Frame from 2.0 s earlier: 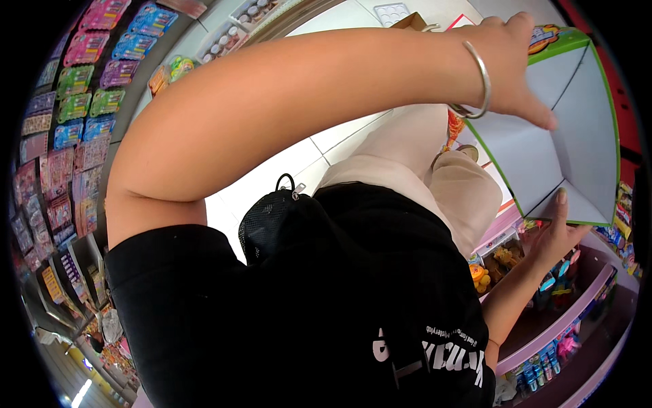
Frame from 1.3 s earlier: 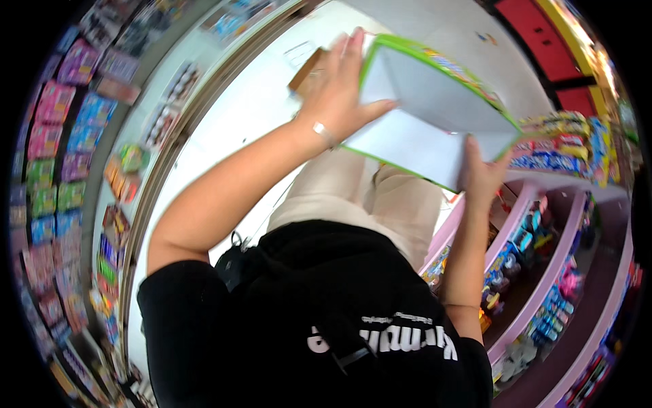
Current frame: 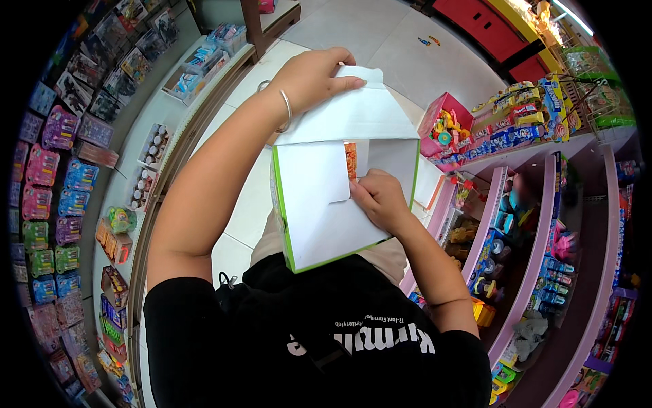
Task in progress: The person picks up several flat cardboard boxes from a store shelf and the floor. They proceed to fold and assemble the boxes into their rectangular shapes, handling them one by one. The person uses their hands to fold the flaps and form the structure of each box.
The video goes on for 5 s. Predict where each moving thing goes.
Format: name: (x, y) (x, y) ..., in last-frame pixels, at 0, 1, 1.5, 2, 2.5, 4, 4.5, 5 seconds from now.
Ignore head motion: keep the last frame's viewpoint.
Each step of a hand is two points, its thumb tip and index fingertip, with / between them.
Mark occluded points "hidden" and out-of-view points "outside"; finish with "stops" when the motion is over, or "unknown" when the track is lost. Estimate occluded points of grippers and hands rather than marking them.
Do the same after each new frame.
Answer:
green cartoon display box: (344, 171) (433, 153) (426, 162) (421, 163) (394, 141) (371, 118) (376, 129) (356, 119)
left hand: (362, 82)/(347, 67) (378, 122)/(363, 138) (379, 127)/(359, 143) (373, 114)/(368, 139) (326, 101)/(340, 123) (304, 114)/(318, 89) (313, 107)/(334, 84) (325, 85)/(350, 69)
right hand: (352, 185)/(365, 197) (433, 138)/(418, 123) (420, 141)/(406, 130) (397, 154)/(388, 147) (391, 164)/(379, 168) (401, 190)/(400, 173) (445, 154)/(428, 142) (395, 153)/(386, 133)

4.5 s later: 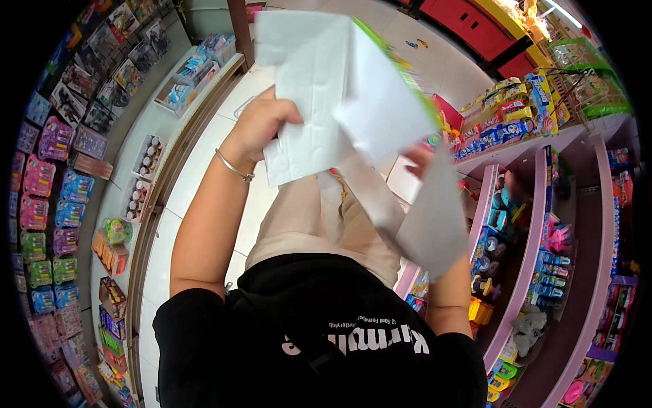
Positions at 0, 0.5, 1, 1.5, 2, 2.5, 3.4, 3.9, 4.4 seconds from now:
green cartoon display box: (362, 133) (342, 124) (403, 158) (368, 176) (371, 168) (371, 168) (371, 173) (348, 198) (351, 170)
left hand: (295, 114)/(315, 91) (305, 92)/(330, 75) (314, 136)/(308, 129) (283, 171)/(277, 167) (296, 172)/(292, 164) (294, 176)/(289, 167) (284, 177)/(284, 171) (287, 176)/(286, 171) (290, 177)/(287, 170)
right hand: (429, 153)/(412, 143) (379, 155)/(371, 136) (418, 152)/(433, 148) (385, 173)/(400, 160) (405, 206)/(413, 201) (383, 202)/(388, 199) (370, 173)/(372, 172) (366, 184)/(375, 178) (395, 208)/(406, 201)

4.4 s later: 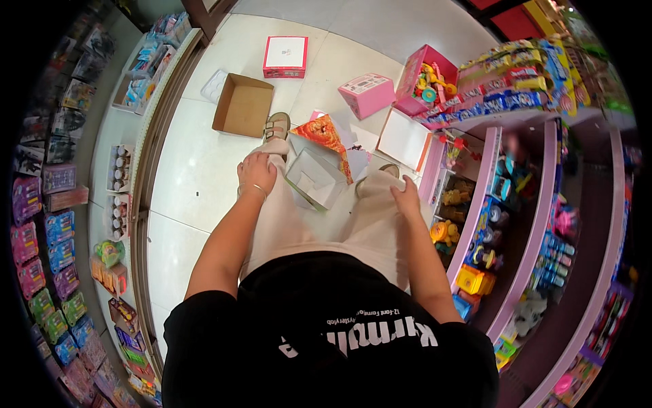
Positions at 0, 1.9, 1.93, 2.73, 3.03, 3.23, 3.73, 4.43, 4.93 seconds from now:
blue Deformation toy box with brown interior: (242, 105) (242, 105) (242, 105) (242, 105) (242, 105) (241, 109) (233, 117) (253, 113) (267, 97)
left hand: (270, 166)/(266, 157) (270, 180)/(261, 162) (271, 179)/(262, 162) (211, 209)/(207, 203) (205, 211)/(202, 205) (199, 216)/(195, 208) (197, 215)/(195, 208) (198, 191)/(202, 188) (208, 204)/(211, 158)
right hand: (392, 185)/(403, 175) (380, 199)/(381, 193) (382, 200)/(383, 194) (288, 150)/(288, 147) (240, 141)/(239, 140) (234, 140)/(232, 138) (220, 120)/(225, 120) (321, 64)/(301, 66) (396, 105)/(367, 79)

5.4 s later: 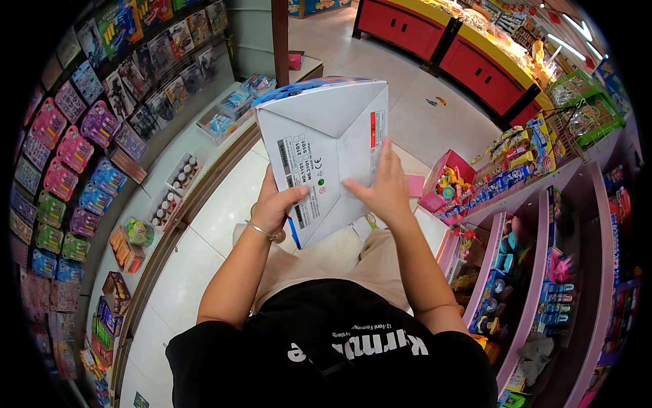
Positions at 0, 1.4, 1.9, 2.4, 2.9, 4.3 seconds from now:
blue Deformation toy box with brown interior: (324, 158) (339, 167) (328, 165) (324, 128) (317, 135) (305, 132)
left hand: (306, 190)/(299, 160) (330, 198)/(328, 153) (312, 195)/(310, 148) (292, 156)/(240, 130) (268, 167)/(246, 125) (324, 168)/(318, 151)
right hand: (350, 181)/(391, 139) (337, 179)/(362, 139) (342, 177)/(360, 139) (377, 155)/(376, 154) (377, 169)/(377, 165) (371, 173)/(371, 163)

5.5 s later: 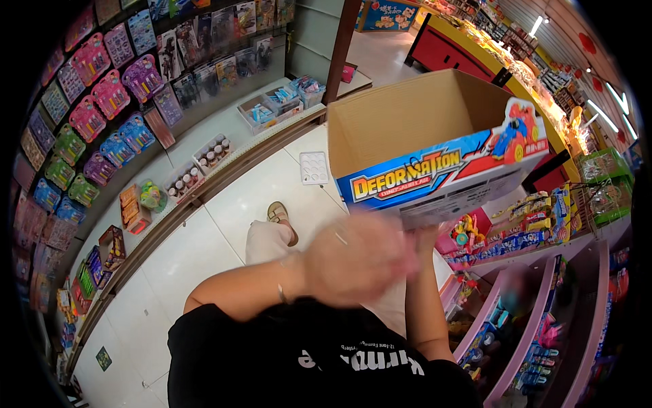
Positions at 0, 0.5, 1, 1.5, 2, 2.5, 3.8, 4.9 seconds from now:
blue Deformation toy box with brown interior: (433, 151) (385, 132) (311, 119) (343, 150) (349, 196) (369, 232) (380, 235) (363, 216)
left hand: (388, 274)/(407, 254) (386, 176)/(374, 118) (314, 121)/(313, 92) (319, 109)/(284, 92) (312, 154)/(314, 156) (326, 212)/(325, 214) (292, 240)/(291, 231) (288, 221)/(286, 215)
right hand: (429, 205)/(426, 192) (367, 229)/(364, 221) (366, 232)/(364, 214) (372, 236)/(364, 222) (385, 233)/(393, 227) (392, 254)/(396, 253) (409, 257)/(416, 254) (369, 211)/(372, 212)

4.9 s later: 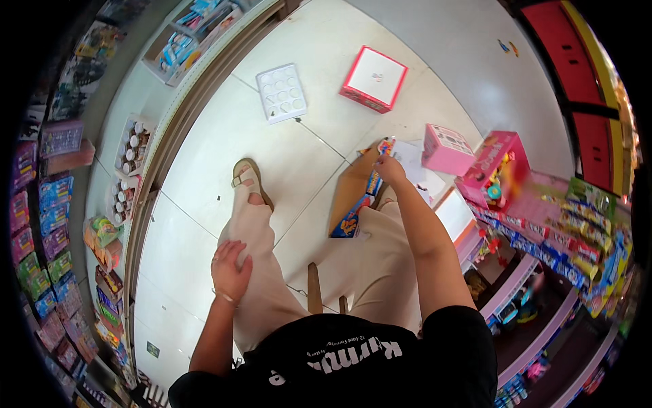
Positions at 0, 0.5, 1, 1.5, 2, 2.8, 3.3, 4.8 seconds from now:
blue Deformation toy box with brown interior: (364, 189) (344, 158) (344, 158) (344, 158) (344, 158) (344, 158) hidden hidden
white plastic tray with round holes: (281, 93) (281, 93) (288, 93) (349, 231) (342, 237) stops
red box with white bottom: (374, 79) (374, 79) (374, 79) (374, 79) (372, 80) (346, 145) (310, 266) (321, 390)
left hand: (247, 259)/(243, 247) (231, 272)/(228, 259) (219, 279)/(217, 271) (230, 271)/(229, 261) (236, 272)/(235, 262) (239, 262)/(238, 251) (251, 248)/(256, 238) outside
right hand: (373, 166)/(378, 162) (302, 144)/(300, 139) (282, 127)/(283, 124) (382, 226)/(383, 226) (360, 105)/(361, 102) (339, 185)/(340, 183) (337, 317)/(334, 283) (415, 350)/(380, 327)

